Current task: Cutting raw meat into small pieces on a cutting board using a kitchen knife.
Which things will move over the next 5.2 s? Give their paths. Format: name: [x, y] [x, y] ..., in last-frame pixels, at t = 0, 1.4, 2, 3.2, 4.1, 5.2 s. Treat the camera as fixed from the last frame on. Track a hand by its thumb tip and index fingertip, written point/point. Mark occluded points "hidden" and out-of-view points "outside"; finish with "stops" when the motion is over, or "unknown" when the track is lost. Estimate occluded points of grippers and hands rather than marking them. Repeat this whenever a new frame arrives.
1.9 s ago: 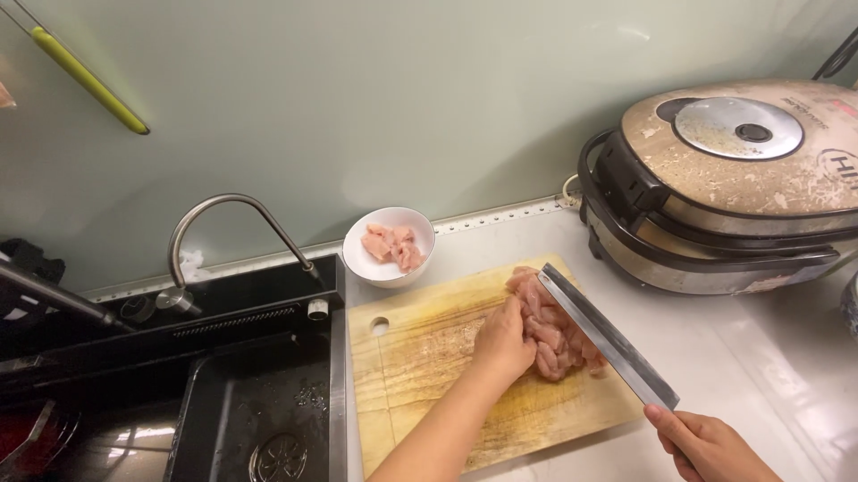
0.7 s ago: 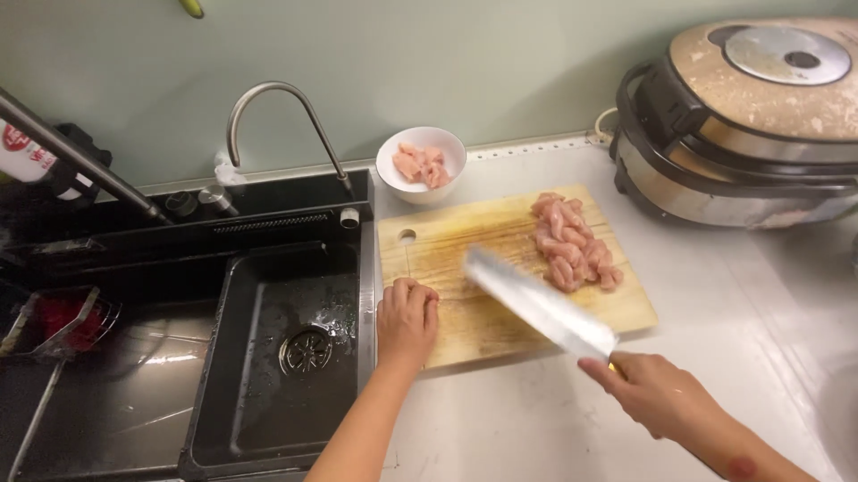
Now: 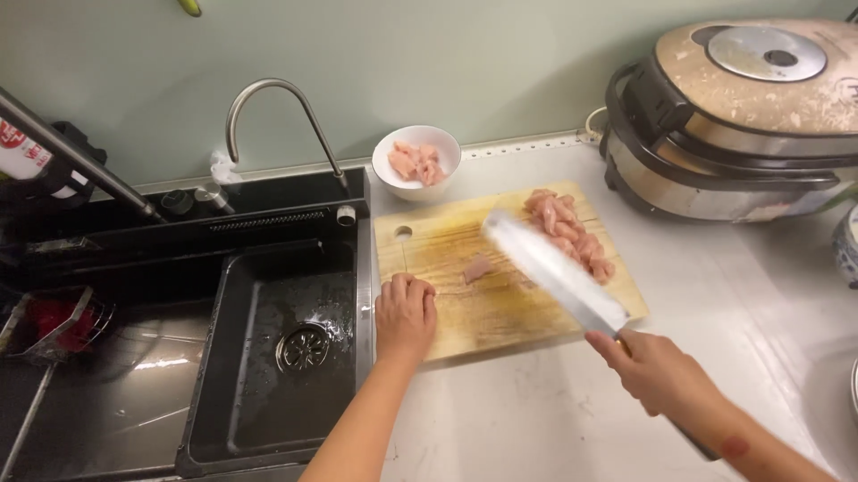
steel kitchen cleaver: [574, 289] [553, 288] [545, 311] [563, 287] [569, 324] [615, 277]
raw meat piece: [477, 269] [477, 269] [477, 269] [477, 269] [477, 269] [437, 134]
left hand: [429, 298]/[429, 293] [427, 297]/[427, 292] [428, 298]/[427, 295] [429, 299]/[428, 294] [426, 305]/[429, 298] [447, 161]/[437, 152]
right hand: [589, 344]/[619, 380] [575, 345]/[606, 376] [572, 345]/[605, 370] [583, 342]/[609, 375] [593, 358]/[629, 394] [638, 324]/[653, 354]

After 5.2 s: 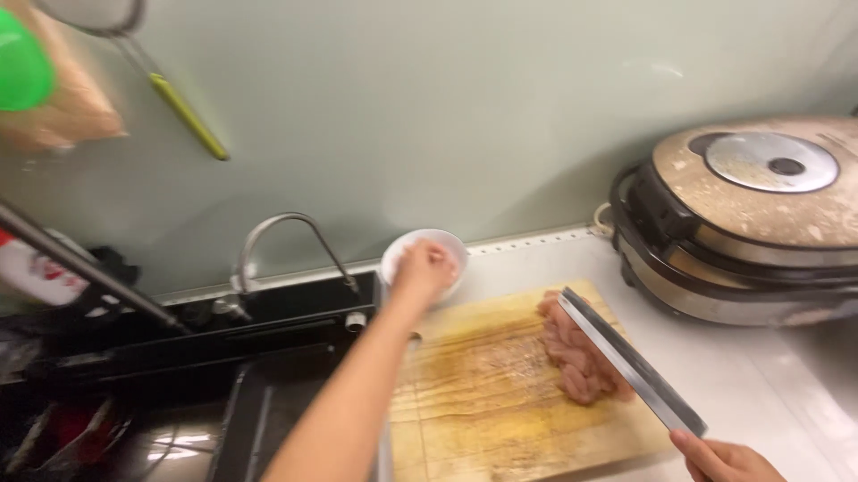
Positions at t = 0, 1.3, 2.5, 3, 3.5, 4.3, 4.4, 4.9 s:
steel kitchen cleaver: [643, 376] [557, 402] [574, 435] [578, 423] [609, 361] [664, 374] [667, 377] [634, 370]
raw meat piece: hidden [477, 377] [477, 377] [477, 377] [496, 371] hidden hidden hidden
left hand: [453, 266]/[442, 256] [435, 407]/[435, 395] [434, 419]/[435, 403] [454, 382]/[453, 374] [492, 365]/[490, 359] [549, 362]/[550, 349] [541, 355]/[543, 346] [551, 364]/[547, 352]
right hand: [677, 435]/[700, 474] [588, 470]/outside outside outside [642, 416]/[670, 458] [689, 429]/outside [698, 433]/outside [662, 422]/[690, 479]

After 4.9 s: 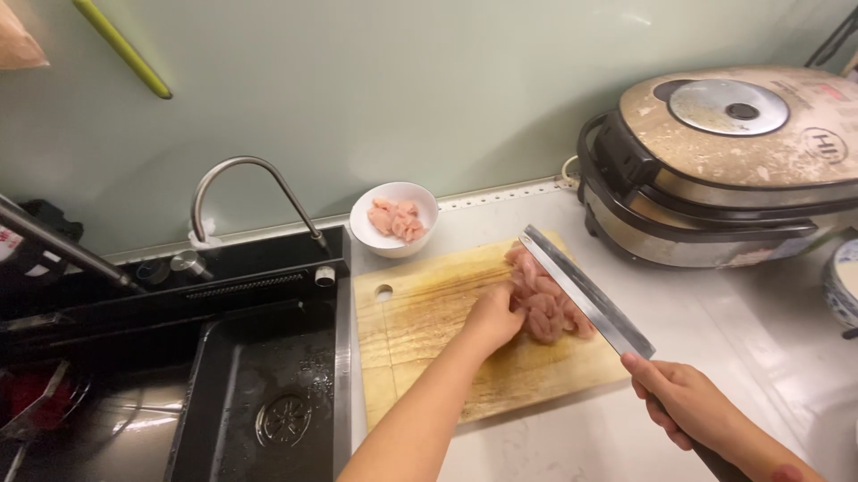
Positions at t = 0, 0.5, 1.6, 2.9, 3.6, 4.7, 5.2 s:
steel kitchen cleaver: [601, 307] [608, 323] [509, 354] [537, 326] [615, 299] [614, 306] [617, 311]
raw meat piece: [516, 297] [458, 291] [430, 332] [442, 335] hidden hidden hidden
left hand: [523, 307]/[520, 297] [467, 312]/[455, 295] [405, 359]/[402, 354] [439, 347]/[432, 320] [470, 256]/[467, 251] [526, 303]/[527, 298] [542, 310]/[552, 303]
right hand: [624, 352]/[646, 400] [633, 370]/[656, 417] [534, 414]/[569, 441] [568, 372]/[597, 415] [635, 341]/[658, 384] [634, 349]/[657, 399] [637, 353]/[659, 405]

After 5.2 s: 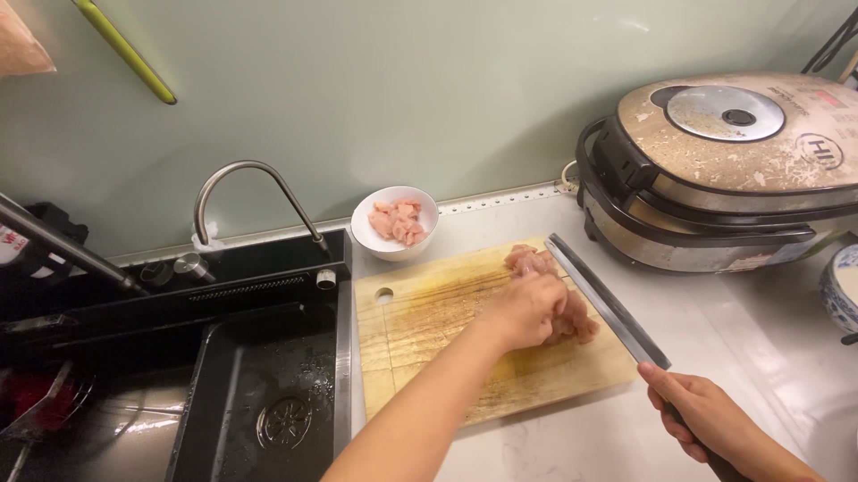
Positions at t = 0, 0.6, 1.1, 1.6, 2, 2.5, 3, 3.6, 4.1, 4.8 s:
steel kitchen cleaver: [621, 316] [556, 304] [530, 372] [548, 331] [540, 352] [586, 309] [606, 313] [608, 322] [525, 373] [542, 378]
raw meat piece: hidden [452, 322] [452, 322] [452, 322] [452, 322] [479, 319] hidden hidden hidden hidden
raw meat piece: hidden hidden hidden hidden hidden hidden hidden [502, 299] [481, 319] [445, 352]
left hand: [545, 314]/[554, 307] [415, 355]/[413, 337] [416, 362]/[415, 352] [412, 356]/[413, 348] [414, 358]/[415, 349] [479, 335]/[479, 318] [471, 273]/[476, 263] [498, 306]/[495, 295] [409, 345]/[410, 340] [409, 358]/[410, 349]
right hand: [640, 358]/[662, 412] [576, 376]/[591, 402] [554, 418]/[590, 453] [567, 394]/[596, 434] [563, 412]/[593, 448] [611, 360]/[635, 400] [628, 360]/[648, 401] [628, 369]/[653, 415] [552, 421]/[585, 446] [566, 426]/[608, 459]

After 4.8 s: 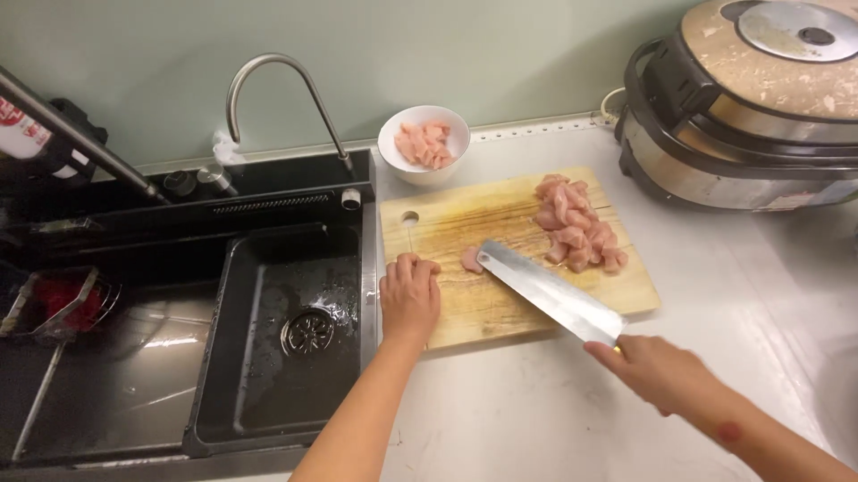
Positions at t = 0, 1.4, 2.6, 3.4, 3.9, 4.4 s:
steel kitchen cleaver: [566, 303] [578, 313] [576, 278] [586, 314] [614, 270] [647, 255]
raw meat piece: [472, 258] [472, 258] [472, 258] [472, 258] [517, 248] hidden
left hand: [432, 279]/[434, 271] [432, 279]/[435, 269] [430, 280]/[433, 272] [473, 272]/[465, 267] [512, 269]/[507, 254] [525, 221]/[521, 210]
right hand: [588, 346]/[625, 379] [611, 352]/[649, 390] [598, 334]/[628, 370] [609, 354]/[648, 396] [636, 310]/[648, 337] [669, 304]/[683, 345]

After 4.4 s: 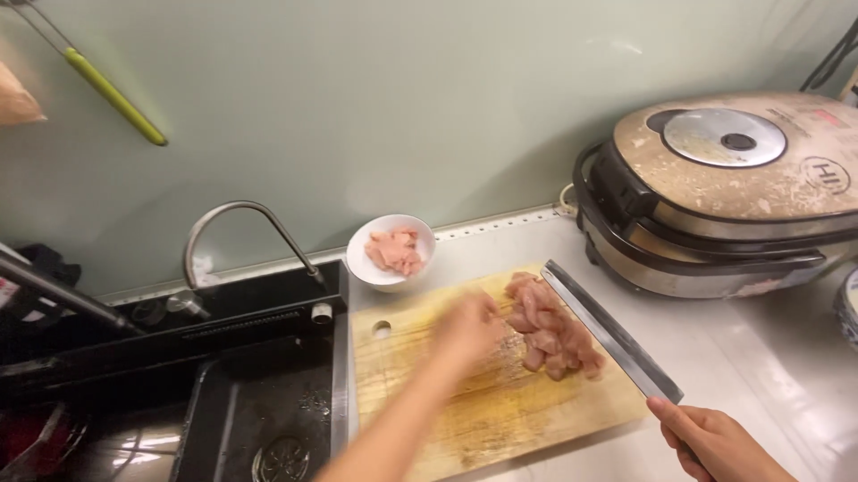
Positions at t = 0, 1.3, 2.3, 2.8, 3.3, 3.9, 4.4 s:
steel kitchen cleaver: [625, 347] [562, 399] [571, 401] [579, 422] [539, 420] [578, 420] [598, 394]
left hand: [496, 326]/[491, 314] [430, 398]/[424, 388] stops
right hand: [655, 401]/[679, 447] [594, 462]/outside [603, 459]/outside [608, 478]/outside [573, 470]/outside [606, 476]/outside [631, 467]/outside

